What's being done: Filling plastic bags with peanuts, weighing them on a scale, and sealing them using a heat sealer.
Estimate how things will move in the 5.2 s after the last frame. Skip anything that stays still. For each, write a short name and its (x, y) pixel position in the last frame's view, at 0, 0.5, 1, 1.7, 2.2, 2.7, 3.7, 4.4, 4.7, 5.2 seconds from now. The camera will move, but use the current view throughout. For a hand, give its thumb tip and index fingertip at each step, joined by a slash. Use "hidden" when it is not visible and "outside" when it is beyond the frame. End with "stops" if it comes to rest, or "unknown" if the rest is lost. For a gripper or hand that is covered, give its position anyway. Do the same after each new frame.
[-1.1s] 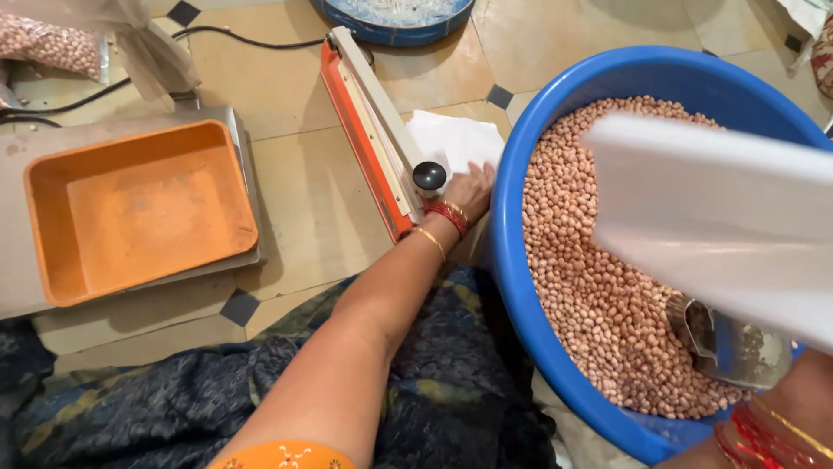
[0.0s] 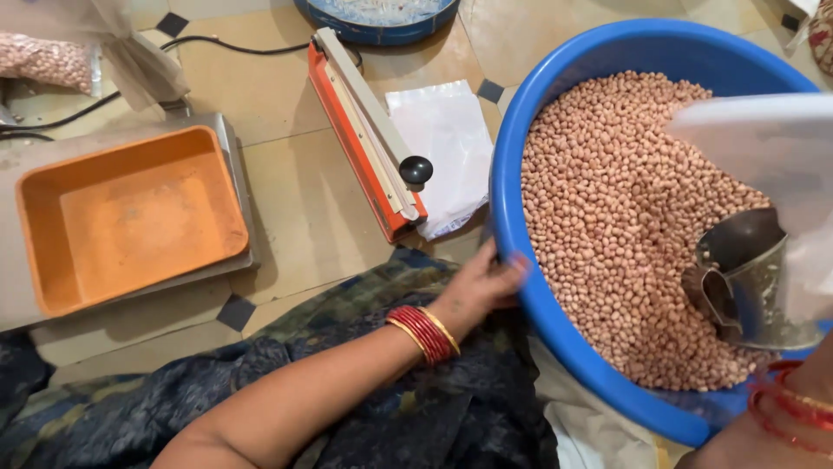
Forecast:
stack of translucent plastic bags: hidden hidden (360, 66) (442, 159) (445, 142) (458, 172) stops
single clear plastic bag: hidden hidden hidden hidden hidden hidden (436, 242) (320, 424) (276, 447) outside
left hand: (502, 244)/(511, 230) (488, 306)/(484, 268) (328, 363)/(338, 345) (286, 393)/(299, 383) (286, 384)/(295, 373) (305, 394)/(313, 386) (312, 359)/(315, 346) (191, 459)/(214, 445) outside outside

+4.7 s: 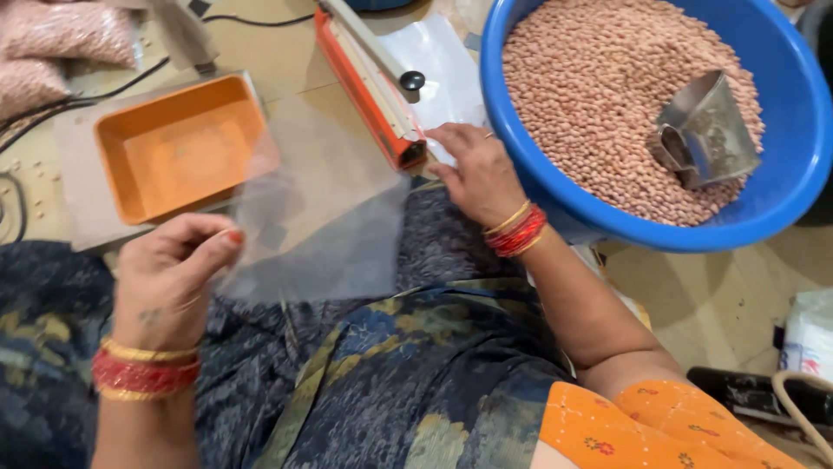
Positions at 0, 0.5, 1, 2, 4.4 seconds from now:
single clear plastic bag: (319, 215) (318, 245) (345, 257) (388, 223) (224, 130)
steel scoop mug: (705, 130) (704, 126) (831, 86) (669, 119) (594, 33)
left hand: (235, 240)/(242, 237) (360, 261)/(359, 262) (361, 272)/(373, 265) (377, 249)/(390, 212) (264, 116)/(209, 74)
right hand: (433, 168)/(428, 132) (645, 145)/(665, 150) (734, 113)/(746, 99) (789, 117)/(779, 127) outside/(559, 2)

